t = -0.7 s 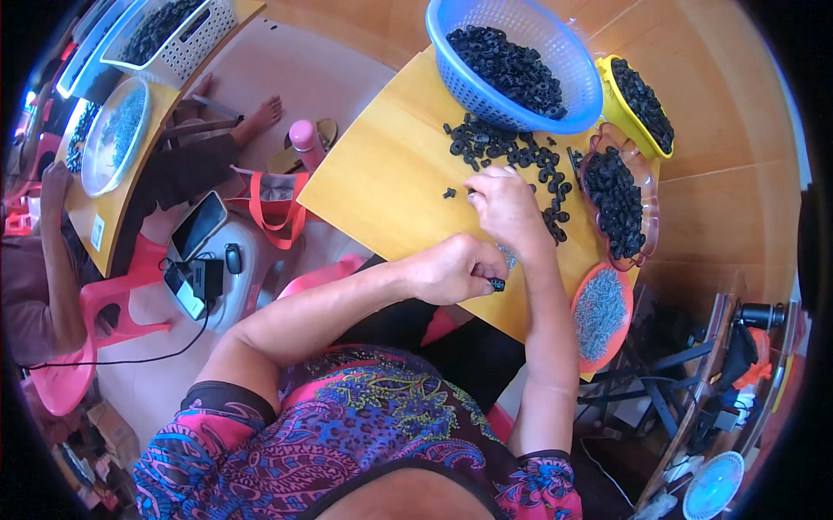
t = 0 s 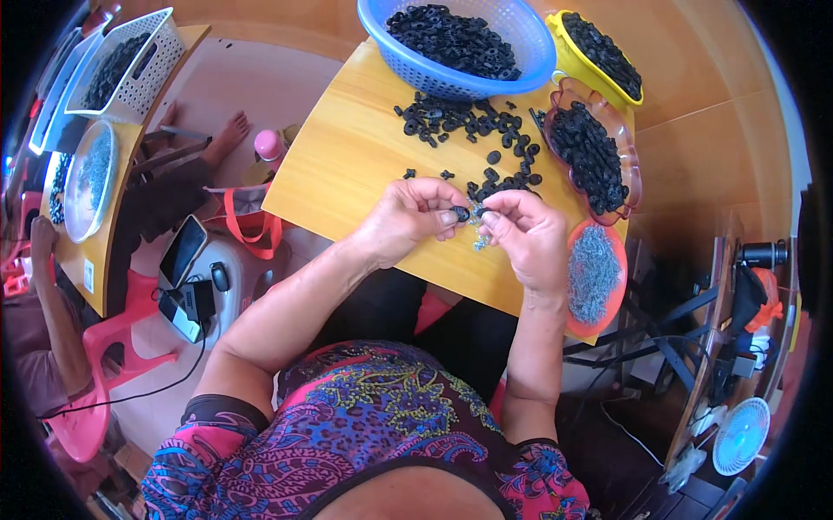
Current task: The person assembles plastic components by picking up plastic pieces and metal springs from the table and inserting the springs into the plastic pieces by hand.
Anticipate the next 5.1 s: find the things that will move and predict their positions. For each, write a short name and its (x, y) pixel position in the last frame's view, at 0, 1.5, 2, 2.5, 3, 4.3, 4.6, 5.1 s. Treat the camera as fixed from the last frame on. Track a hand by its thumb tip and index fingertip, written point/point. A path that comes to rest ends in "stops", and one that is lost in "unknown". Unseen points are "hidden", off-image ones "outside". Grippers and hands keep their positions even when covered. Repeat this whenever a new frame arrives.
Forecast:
black oval plastic housing: (459, 213) (468, 237) hidden hidden hidden hidden hidden hidden
small black plastic plunger: (480, 212) (474, 237) hidden hidden hidden hidden hidden hidden
black oval plastic housing: hidden hidden hidden hidden hidden (437, 177) (449, 192) (445, 191)
left hand: (459, 217)/(466, 210) (464, 237)/(475, 226) (429, 195)/(439, 181) (437, 204)/(449, 195) (438, 188)/(457, 176) (425, 172)/(438, 166) (440, 186)/(457, 177) (440, 178)/(445, 178)
right hand: (488, 219)/(486, 211) (474, 239)/(473, 245) (588, 185)/(593, 184) (514, 223)/(518, 211) (506, 218)/(508, 208) (484, 211)/(484, 208) (470, 215)/(475, 210) (464, 214)/(469, 213)

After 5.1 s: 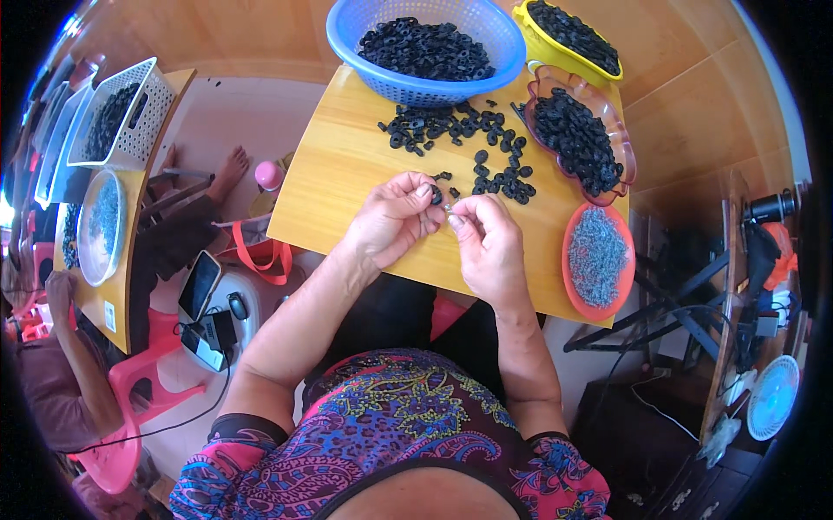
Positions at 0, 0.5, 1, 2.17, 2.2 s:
black oval plastic housing: (436, 196) (443, 206) (416, 179) (443, 203) (443, 204)
small black plastic plunger: (446, 175) (446, 175) (443, 176) (450, 204) (450, 205)
left hand: (429, 185)/(434, 184) (438, 203)/(443, 200) (406, 176)/(419, 172) (441, 200)/(447, 194) (441, 200)/(447, 195)
right hand: (457, 215)/(461, 214) (462, 210)/(469, 206) (455, 176)/(450, 173) (452, 212)/(453, 208) (453, 212)/(453, 207)

